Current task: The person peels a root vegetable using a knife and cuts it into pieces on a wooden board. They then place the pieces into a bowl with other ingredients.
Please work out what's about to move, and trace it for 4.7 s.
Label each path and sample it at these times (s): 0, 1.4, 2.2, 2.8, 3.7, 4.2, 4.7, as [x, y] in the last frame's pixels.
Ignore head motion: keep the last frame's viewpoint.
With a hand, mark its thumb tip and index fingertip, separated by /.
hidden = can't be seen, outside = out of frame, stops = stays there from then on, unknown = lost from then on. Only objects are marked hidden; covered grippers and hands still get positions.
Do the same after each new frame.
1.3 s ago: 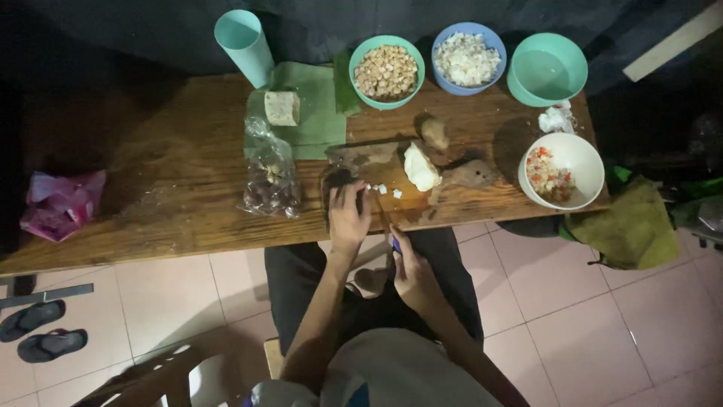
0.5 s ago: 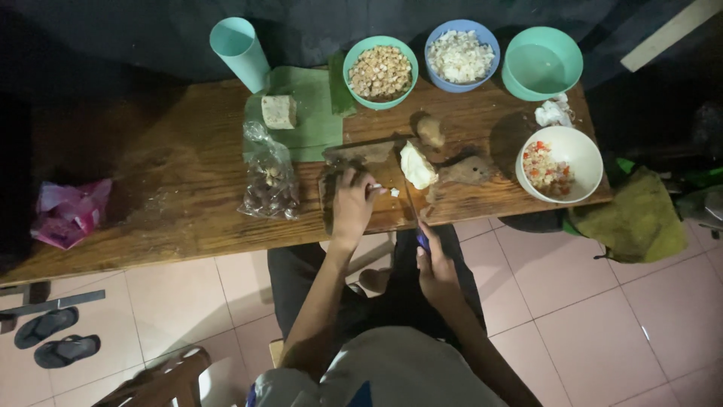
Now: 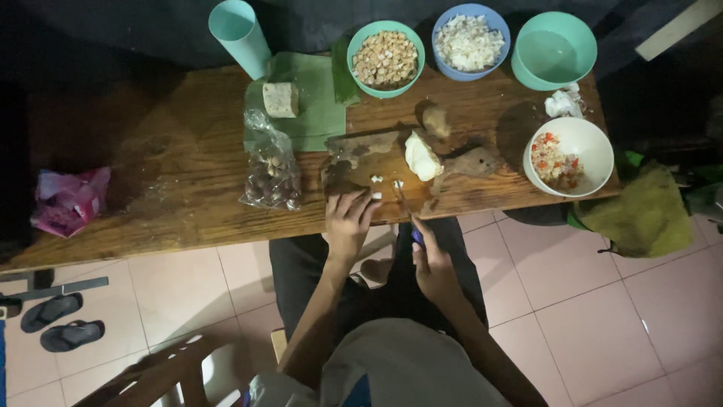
knife with purple handle: [408, 213] [379, 220] [380, 221] [379, 220] [374, 209] [410, 223] [412, 221]
left hand: [375, 203]/[370, 195] [368, 204]/[366, 203] [368, 204]/[365, 202] [369, 204]/[366, 203] [368, 200]/[364, 198] [379, 195]/[377, 178] [374, 186]/[374, 179]
right hand: [416, 243]/[416, 218] [386, 269]/[384, 232] [386, 268]/[383, 229] [383, 267]/[383, 230] [384, 261]/[382, 227] [412, 254]/[414, 226] [416, 251]/[417, 228]

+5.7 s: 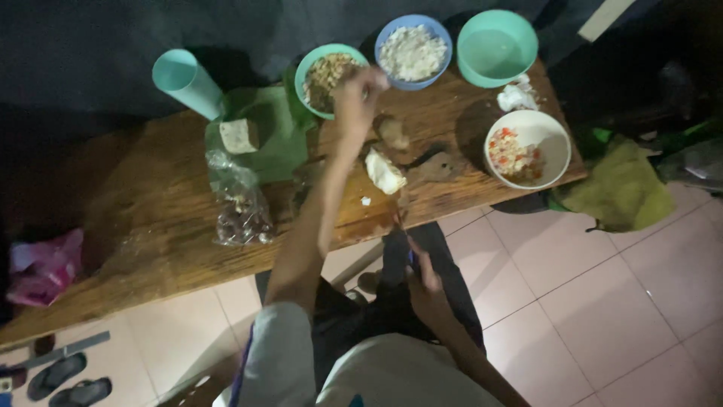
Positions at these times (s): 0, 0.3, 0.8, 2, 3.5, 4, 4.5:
knife with purple handle: [404, 237] [409, 238] [402, 234] [394, 231] [385, 234] [380, 225] [395, 240]
small white vegetable piece: [366, 201] [366, 201] [371, 204] hidden [372, 215] stops
left hand: [377, 85]/[381, 77] [386, 71]/[396, 50] [375, 203]/[369, 194] [360, 212]/[360, 205] [371, 220]/[360, 209] [372, 220]/[364, 200] [371, 215]/[365, 207]
right hand: [408, 268]/[412, 238] [410, 267]/[416, 241] [408, 268]/[411, 241] [409, 263]/[403, 235] [399, 267]/[393, 243] [392, 256]/[385, 227] [407, 270]/[401, 244]

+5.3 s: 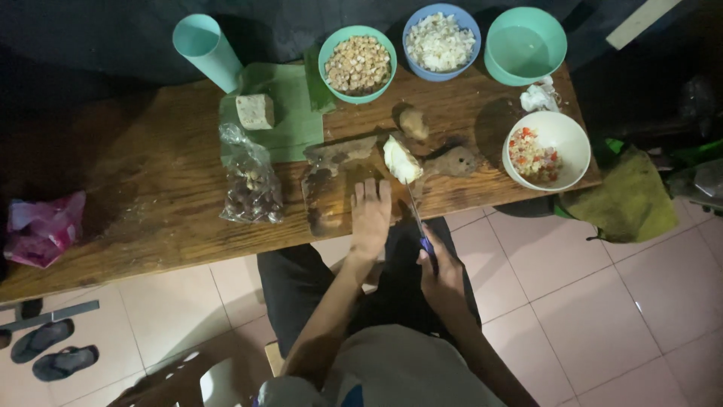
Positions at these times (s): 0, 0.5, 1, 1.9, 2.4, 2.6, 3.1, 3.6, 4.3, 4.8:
knife with purple handle: [417, 219] [413, 217] [427, 199] hidden hidden hidden [566, 233] [464, 143] [409, 138] [414, 141]
large white vegetable wedge: [401, 159] [401, 159] [401, 159] [401, 159] [401, 159] [401, 159] [401, 159] [401, 165] [393, 158] [400, 176]
left hand: [380, 202]/[382, 181] [388, 236]/[385, 200] [375, 206]/[377, 184] [370, 177]/[367, 158] [406, 21]/[410, 20] [399, 36]/[407, 37] [407, 192]/[403, 133] [402, 189]/[410, 159] [384, 169]/[385, 140] [385, 180]/[396, 169]
right hand: [422, 252]/[425, 227] [420, 251]/[422, 226] [430, 232]/[435, 210] [566, 277]/[571, 261] [588, 277]/[598, 264] [592, 276]/[606, 265] [525, 250]/[542, 239] [425, 179]/[451, 160] [393, 175]/[412, 160] [395, 187]/[415, 157]

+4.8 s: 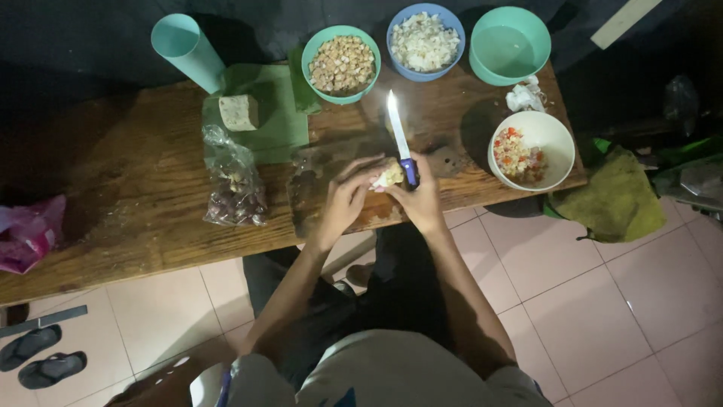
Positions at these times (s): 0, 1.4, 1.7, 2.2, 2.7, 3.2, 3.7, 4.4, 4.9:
left hand: [371, 180]/[382, 168] [376, 181]/[371, 157] [373, 169]/[374, 154] [370, 176]/[375, 164] [372, 181]/[375, 168] [376, 187]/[371, 163] [375, 184]/[372, 174] [369, 182]/[369, 168] [379, 194]/[375, 173]
right hand: [383, 186]/[402, 156] [388, 180]/[399, 160] [389, 175]/[397, 157] stops

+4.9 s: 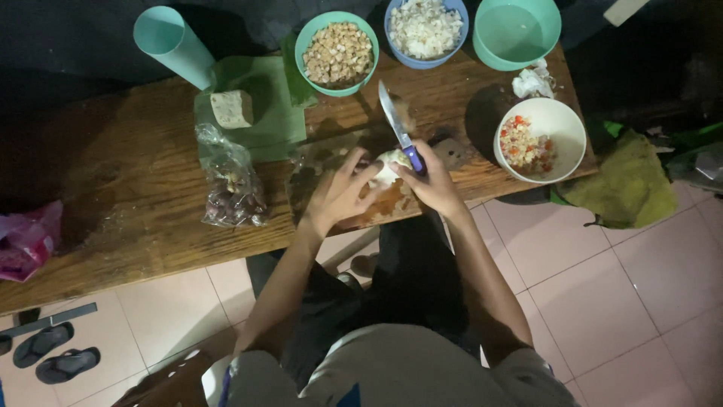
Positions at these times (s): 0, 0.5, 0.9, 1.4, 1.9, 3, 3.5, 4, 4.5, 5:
knife with purple handle: [400, 129] [401, 132] [407, 136] [425, 140] [436, 144] [449, 140] [442, 150] [448, 149] [453, 153] [454, 157]
large white vegetable wedge: [391, 166] [386, 179] [388, 178] [390, 177] [398, 178] [403, 177] [397, 179] [398, 181] [402, 177] [399, 175]
left hand: [381, 189]/[377, 167] [390, 205]/[381, 173] [380, 201]/[378, 174] [385, 218]/[377, 170] [370, 199]/[375, 187] [373, 209]/[388, 196] [393, 199]/[379, 171] [389, 200]/[383, 178] [388, 190]/[384, 175] [377, 190]/[384, 173]
right hand: [392, 167]/[398, 155] [388, 167]/[402, 165] [390, 165]/[397, 157] [404, 162]/[408, 158] [414, 166]/[411, 164] [417, 172]/[425, 170] [409, 185]/[416, 164] [400, 195]/[418, 159] [406, 194]/[420, 170] [397, 197]/[423, 166]

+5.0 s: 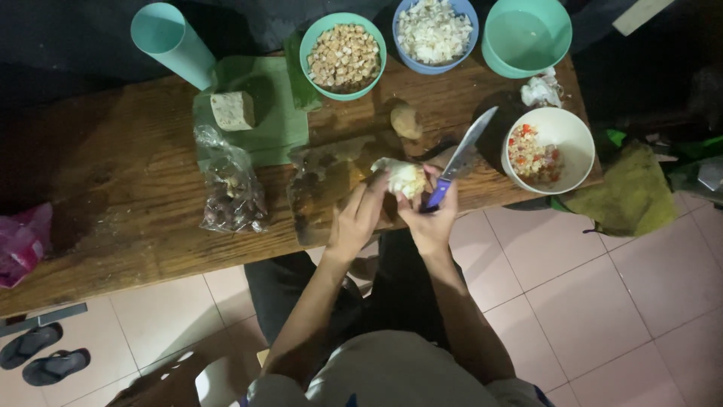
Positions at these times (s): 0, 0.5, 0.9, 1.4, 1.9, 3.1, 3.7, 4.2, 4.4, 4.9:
knife with purple handle: [458, 159] [422, 167] [423, 165] [424, 160] [427, 159] [428, 148] [425, 150] [423, 149] [422, 148] [426, 155]
left hand: [378, 190]/[386, 174] [381, 188]/[380, 167] [384, 195]/[374, 181] [375, 195]/[375, 186] [381, 193]/[373, 176] [379, 187]/[377, 162] [380, 179]/[367, 173] [376, 169]/[372, 156] stops
right hand: [398, 198]/[426, 167] [385, 206]/[402, 177] [394, 201]/[408, 184] [390, 197]/[403, 180] [391, 199]/[407, 174] [400, 195]/[408, 172] [393, 200]/[406, 178] [393, 197]/[403, 171] stops

